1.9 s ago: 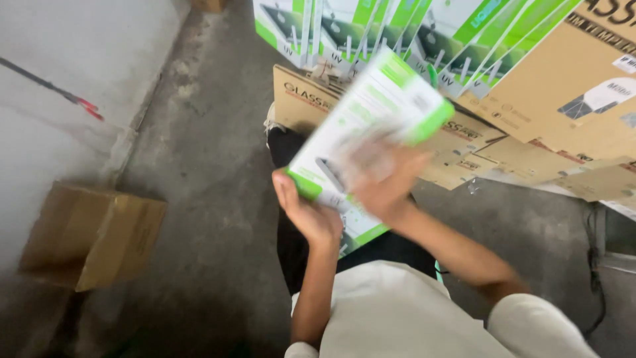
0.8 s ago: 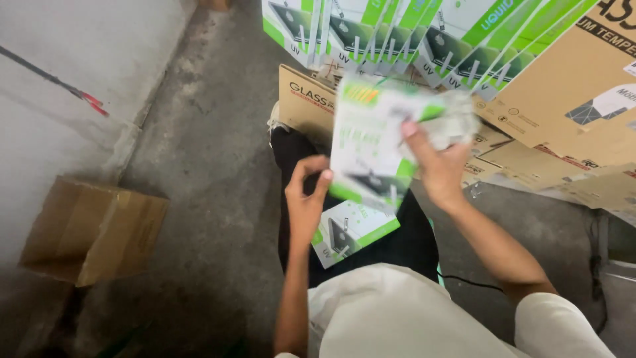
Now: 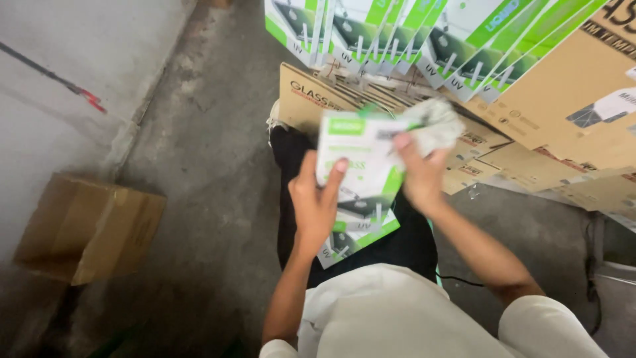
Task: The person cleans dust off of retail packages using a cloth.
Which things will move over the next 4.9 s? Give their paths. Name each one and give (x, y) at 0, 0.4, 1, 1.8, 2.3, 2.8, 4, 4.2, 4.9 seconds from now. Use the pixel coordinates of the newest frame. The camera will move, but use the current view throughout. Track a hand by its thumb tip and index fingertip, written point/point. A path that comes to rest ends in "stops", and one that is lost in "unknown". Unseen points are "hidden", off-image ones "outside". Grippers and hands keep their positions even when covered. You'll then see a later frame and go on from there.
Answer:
white and green UV glass box: (363, 167) (366, 162) (385, 171) (391, 147) (372, 144) (355, 146) (362, 186) (374, 204) (361, 199)
off-white cleaning cloth: (433, 125) (432, 141) (470, 112) (397, 159) (378, 138) (391, 109) (389, 213) (402, 225) (398, 236)
left hand: (346, 162)/(338, 165) (335, 153)/(324, 148) (376, 183)/(354, 176) (373, 178)/(360, 164) (370, 172)/(357, 140) (360, 165)/(349, 142) (360, 247)/(343, 159) (365, 278)/(370, 189) (382, 257)/(375, 189)
right hand: (398, 141)/(405, 133) (387, 160)/(388, 148) (453, 105)/(456, 94) (370, 169)/(419, 167) (384, 149)/(386, 130) (394, 102)/(406, 88) (379, 229)/(377, 205) (400, 257)/(397, 225) (388, 202)/(396, 195)

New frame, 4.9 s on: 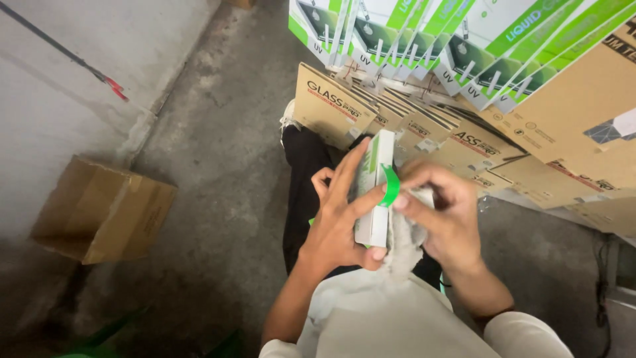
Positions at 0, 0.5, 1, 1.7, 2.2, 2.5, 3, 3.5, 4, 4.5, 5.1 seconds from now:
white and green UV glass box: (374, 189) (371, 186) (367, 177) (367, 199) (362, 199) (346, 195) (358, 222) (369, 229) (370, 216) (374, 212) (382, 213)
off-white cleaning cloth: (407, 229) (406, 224) (380, 220) (384, 193) (371, 166) (374, 189) (354, 181) (364, 174) (377, 199) (379, 192) (396, 179)
left hand: (390, 247)/(388, 180) (391, 241)/(392, 188) (377, 214)/(362, 155) (384, 235)/(365, 179) (365, 258)/(365, 184) (319, 235)/(335, 165) (323, 169)/(354, 148) (349, 160)/(367, 157) (352, 150)/(380, 153) (360, 141)/(379, 151) (365, 144)/(388, 154)
right hand: (400, 195)/(408, 187) (386, 180)/(395, 177) (378, 192)/(379, 186) (379, 158)/(374, 151) (366, 149)/(361, 142) (375, 140)/(371, 134) (340, 174)/(337, 166) (352, 167)/(366, 163) (361, 189)/(356, 180) (364, 182)/(366, 173) (382, 160)/(386, 153)

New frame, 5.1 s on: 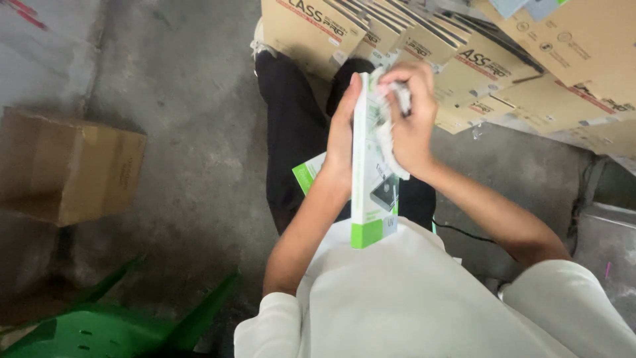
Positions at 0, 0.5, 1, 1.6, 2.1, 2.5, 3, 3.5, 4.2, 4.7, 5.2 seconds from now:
white and green UV glass box: (374, 164) (372, 146) (391, 144) (376, 129) (379, 136) (368, 135) (358, 149) (369, 147) (331, 103) (339, 128) (355, 131)
off-white cleaning cloth: (391, 124) (379, 139) (371, 156) (398, 125) (412, 90) (404, 89) (401, 115) (424, 72) (368, 149) (357, 169) (381, 109)
left hand: (353, 79)/(382, 91) (339, 84)/(378, 71) (345, 94)/(391, 83) (342, 155)/(368, 82) (386, 165)/(372, 97) (349, 138)/(353, 107) (319, 110)/(339, 110) (345, 108)/(362, 108) (281, 84)/(306, 82) (305, 86)/(331, 82) (325, 95)/(354, 83)
right hand: (374, 100)/(379, 90) (359, 136)/(361, 124) (365, 135)/(367, 127) (402, 96)/(405, 94) (410, 62)/(419, 58) (403, 65)/(410, 58) (388, 71)/(386, 80) (390, 64)/(426, 42) (326, 155)/(324, 143) (332, 169)/(329, 155) (366, 100)/(363, 88)

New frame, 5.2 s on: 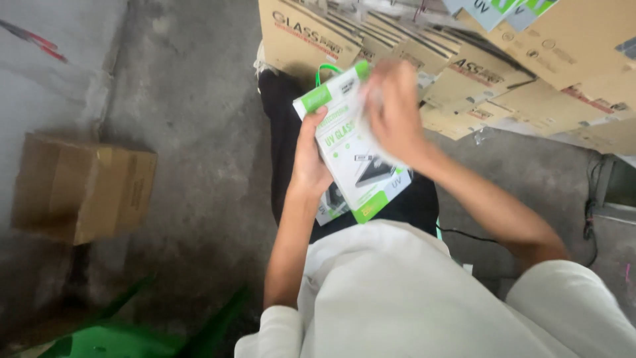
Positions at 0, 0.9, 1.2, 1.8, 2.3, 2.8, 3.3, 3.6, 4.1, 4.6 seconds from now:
white and green UV glass box: (353, 141) (288, 111) (300, 113) (279, 110) (338, 155) (362, 155) (358, 165) (323, 126) (314, 132) (338, 147)
off-white cleaning cloth: (376, 119) (318, 135) (376, 86) (323, 164) (338, 73) (370, 78) (370, 74) (330, 176) (346, 137) (349, 150)
left hand: (322, 109)/(349, 96) (221, 125)/(238, 86) (234, 148)/(243, 101) (260, 111)/(261, 105) (304, 127)/(338, 102) (355, 154)/(342, 108) (356, 139)/(360, 110) (310, 116)/(349, 118) (286, 107)/(322, 83) (296, 106)/(341, 91)
right hand: (362, 112)/(357, 101) (318, 162)/(307, 134) (377, 64)/(377, 50) (330, 174)/(333, 147) (347, 84)/(342, 55) (369, 105)/(355, 108) (366, 115)/(356, 108) (328, 210)/(316, 164) (348, 164)/(353, 120) (345, 168)/(325, 155)

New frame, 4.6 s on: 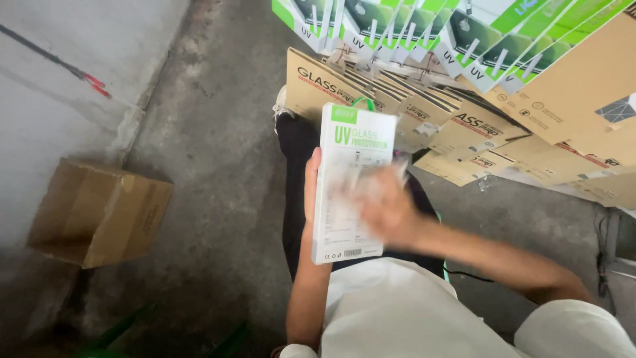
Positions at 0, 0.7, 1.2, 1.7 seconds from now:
white and green UV glass box: (353, 184) (349, 180) (359, 193) (322, 182)
off-white cleaning cloth: (363, 187) (343, 256) (362, 222) (363, 196)
left hand: (317, 147)/(357, 136) (320, 153)/(364, 152) (332, 164)/(368, 161) (306, 211)/(312, 158)
right hand: (359, 203)/(341, 190) (343, 275)/(331, 262) (357, 245)/(348, 211) (366, 201)/(372, 160)

